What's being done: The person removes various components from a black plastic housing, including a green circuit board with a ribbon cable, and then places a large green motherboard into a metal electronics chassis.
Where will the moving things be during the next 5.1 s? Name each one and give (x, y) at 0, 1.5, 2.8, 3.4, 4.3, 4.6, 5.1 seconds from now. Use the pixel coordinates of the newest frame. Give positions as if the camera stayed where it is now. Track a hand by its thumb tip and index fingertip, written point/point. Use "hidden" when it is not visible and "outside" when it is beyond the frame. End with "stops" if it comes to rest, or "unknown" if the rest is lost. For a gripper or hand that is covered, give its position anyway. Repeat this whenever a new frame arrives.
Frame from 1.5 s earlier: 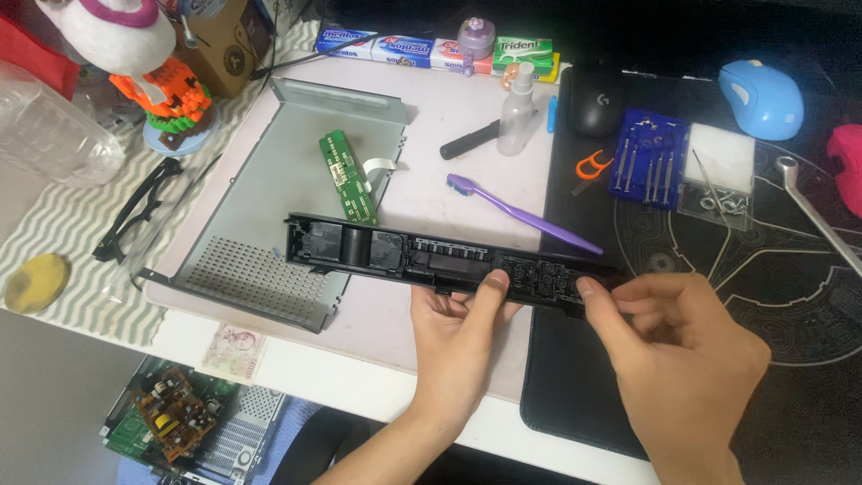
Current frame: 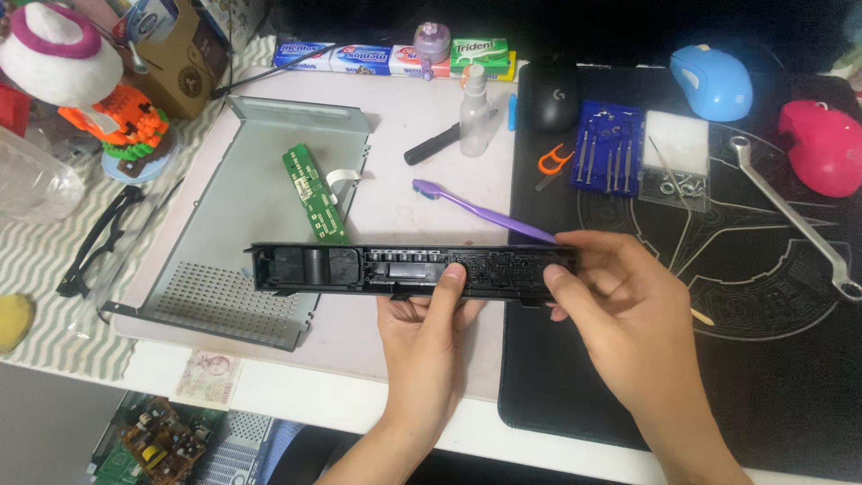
long black plastic front panel: (415, 271) (415, 274) (409, 274) (403, 283) (408, 287) (406, 283) (413, 279)
left hand: (453, 265)/(434, 245) (465, 270)/(419, 249) (459, 276)/(426, 251) (464, 275)/(441, 259) (472, 278)/(428, 264) (472, 277)/(427, 259) (462, 288)/(407, 247)
right hand: (554, 273)/(559, 244) (536, 294)/(535, 262) (534, 301)/(532, 270) (536, 291)/(532, 280) (526, 298)/(526, 282) (535, 317)/(524, 276) (540, 313)/(525, 275)

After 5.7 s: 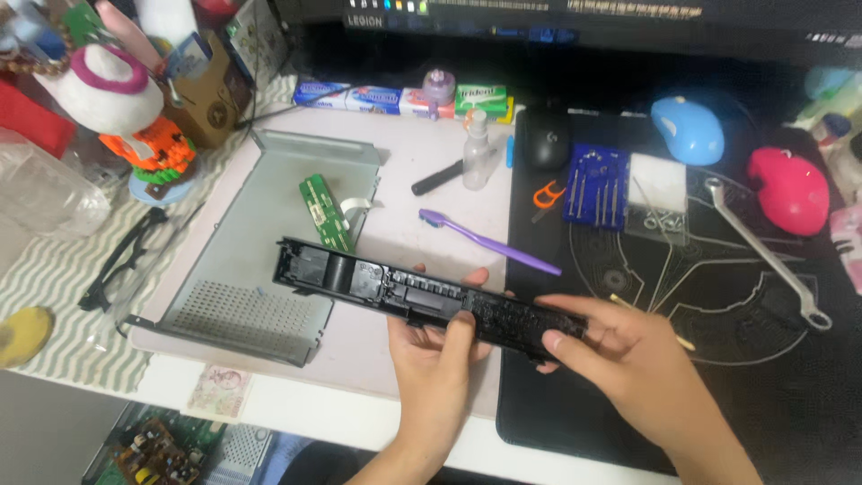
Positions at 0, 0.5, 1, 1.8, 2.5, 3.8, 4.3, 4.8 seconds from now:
long black plastic front panel: (428, 298) (445, 272) (392, 282) (430, 294) (451, 299) (458, 304) (442, 301) (416, 286)
left hand: (468, 310)/(424, 267) (451, 284)/(434, 262) (359, 284)/(411, 245) (400, 295)/(463, 313) (414, 309)/(485, 327) (420, 320)/(487, 338) (408, 309)/(480, 332) (427, 290)/(419, 283)
right hand: (547, 341)/(538, 303) (566, 342)/(557, 296) (508, 427)/(495, 389) (475, 414)/(439, 353) (474, 388)/(483, 353) (470, 405)/(478, 361) (466, 429)/(470, 358) (497, 384)/(492, 354)

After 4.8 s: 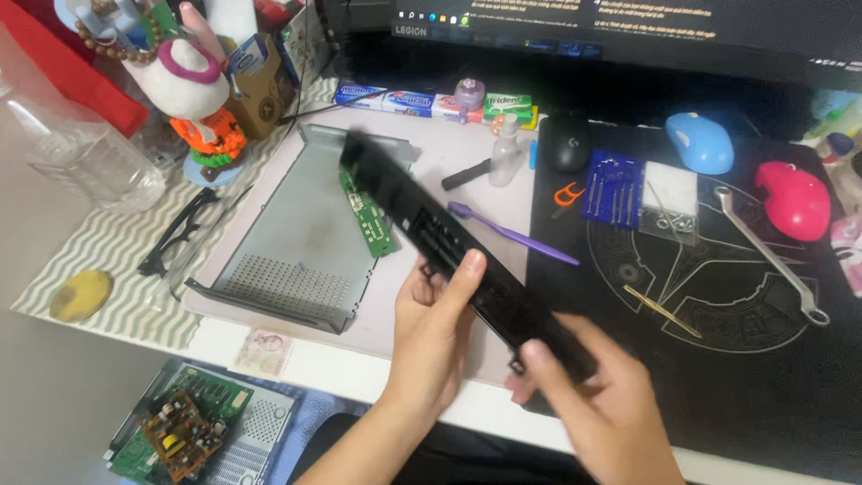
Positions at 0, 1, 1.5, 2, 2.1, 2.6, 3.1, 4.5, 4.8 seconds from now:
long black plastic front panel: (461, 259) (455, 258) (453, 247) (459, 239) (460, 240) (472, 281) (517, 309) (507, 311) (507, 311)
narrow green circuit board with ribbon cable: (368, 216) (368, 216) (368, 216) (368, 216) (368, 216) (368, 216) (368, 216) (422, 219) (509, 293)
left hand: (474, 259)/(466, 254) (498, 286)/(475, 257) (506, 277)/(474, 239) (511, 283)/(484, 235) (512, 287)/(483, 239) (535, 316)/(485, 289) (564, 479)/(607, 440) (395, 241)/(423, 206) (461, 293)/(509, 254)
right hand: (529, 349)/(523, 326) (544, 325)/(545, 305) (547, 332)/(542, 291) (554, 328)/(547, 283) (551, 320)/(547, 291) (546, 378)/(560, 275) (585, 355)/(587, 301) (623, 344)/(624, 298) (623, 321)/(612, 258)

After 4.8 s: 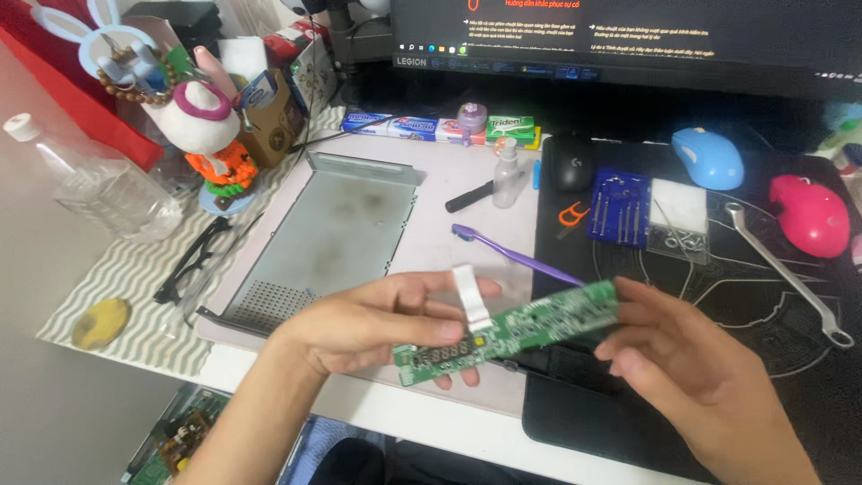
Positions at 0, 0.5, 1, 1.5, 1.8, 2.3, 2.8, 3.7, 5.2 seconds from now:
narrow green circuit board with ribbon cable: (506, 331) (570, 315) (593, 301) (501, 285) (507, 298) (508, 304) (510, 305) (485, 323) (572, 313)
left hand: (454, 337)/(505, 293) (488, 257)/(530, 280) (582, 337)/(596, 266) (468, 272)/(457, 250) (479, 283)/(473, 270) (453, 293)/(473, 278) (421, 277)/(430, 258) (402, 303)/(417, 285) (591, 332)/(576, 272)
right hand: (626, 358)/(614, 291) (679, 326)/(644, 316) (610, 326)/(602, 294) (635, 350)/(599, 307) (605, 344)/(586, 322) (606, 344)/(595, 324) (601, 350)/(598, 334) (568, 373)/(564, 356) (556, 240)/(556, 255)

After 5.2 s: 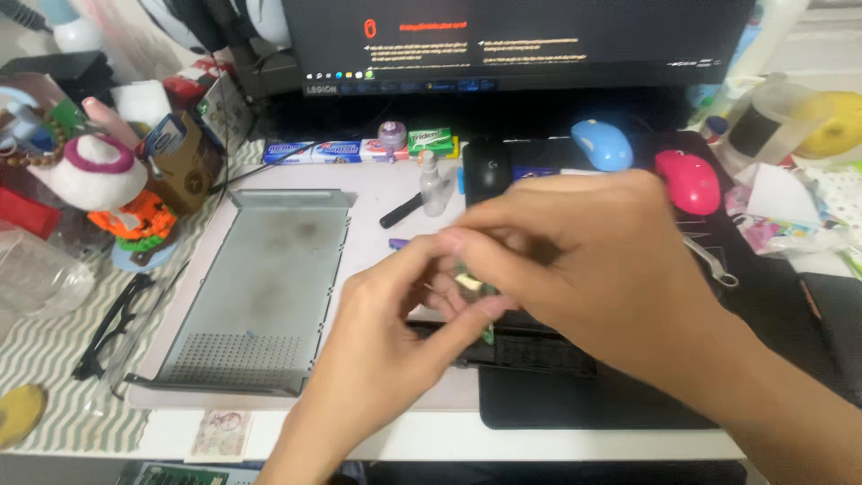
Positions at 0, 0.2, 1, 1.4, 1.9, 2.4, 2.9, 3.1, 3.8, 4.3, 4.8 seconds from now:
narrow green circuit board with ribbon cable: (478, 296) (478, 316) (512, 327) (508, 319) (504, 324) (499, 344) (499, 346) (501, 344) (509, 346) stops
left hand: (503, 311)/(481, 260) (443, 290)/(429, 259) (431, 303)/(429, 359) (434, 293)/(428, 353) (430, 322)/(441, 311) (431, 356)/(438, 328) (436, 357)/(443, 329) (437, 357)/(442, 326) (448, 357)/(450, 332) (446, 359)/(454, 329) (450, 359)/(455, 326)
right hand: (451, 235)/(454, 248) (534, 211)/(505, 215) (589, 308)/(567, 328) (589, 306)/(582, 336) (593, 336)/(574, 326) (579, 376)/(567, 348) (582, 382)/(564, 347) (594, 367)/(575, 349) (605, 382)/(586, 337) (602, 399)/(591, 346) (602, 398)/(590, 348)

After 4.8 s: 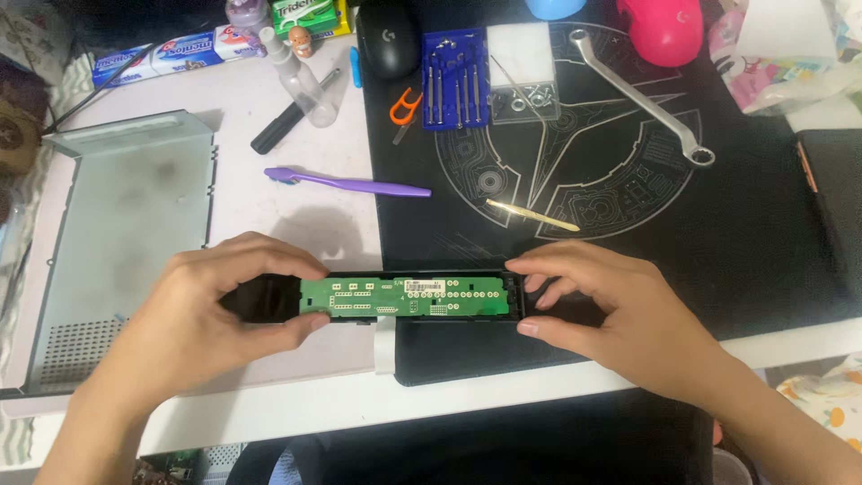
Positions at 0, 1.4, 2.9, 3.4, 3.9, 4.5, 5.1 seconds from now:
long black plastic front panel: (374, 299) (380, 307) (379, 304) (380, 307) stops
narrow green circuit board with ribbon cable: (404, 298) (408, 308) (407, 305) (401, 303) (403, 307) stops
left hand: (322, 326)/(323, 283) (324, 332)/(324, 301) (326, 338)/(330, 292) (332, 325)/(325, 281) (336, 336)/(326, 301) (337, 355)/(328, 325) (337, 340)/(318, 335)

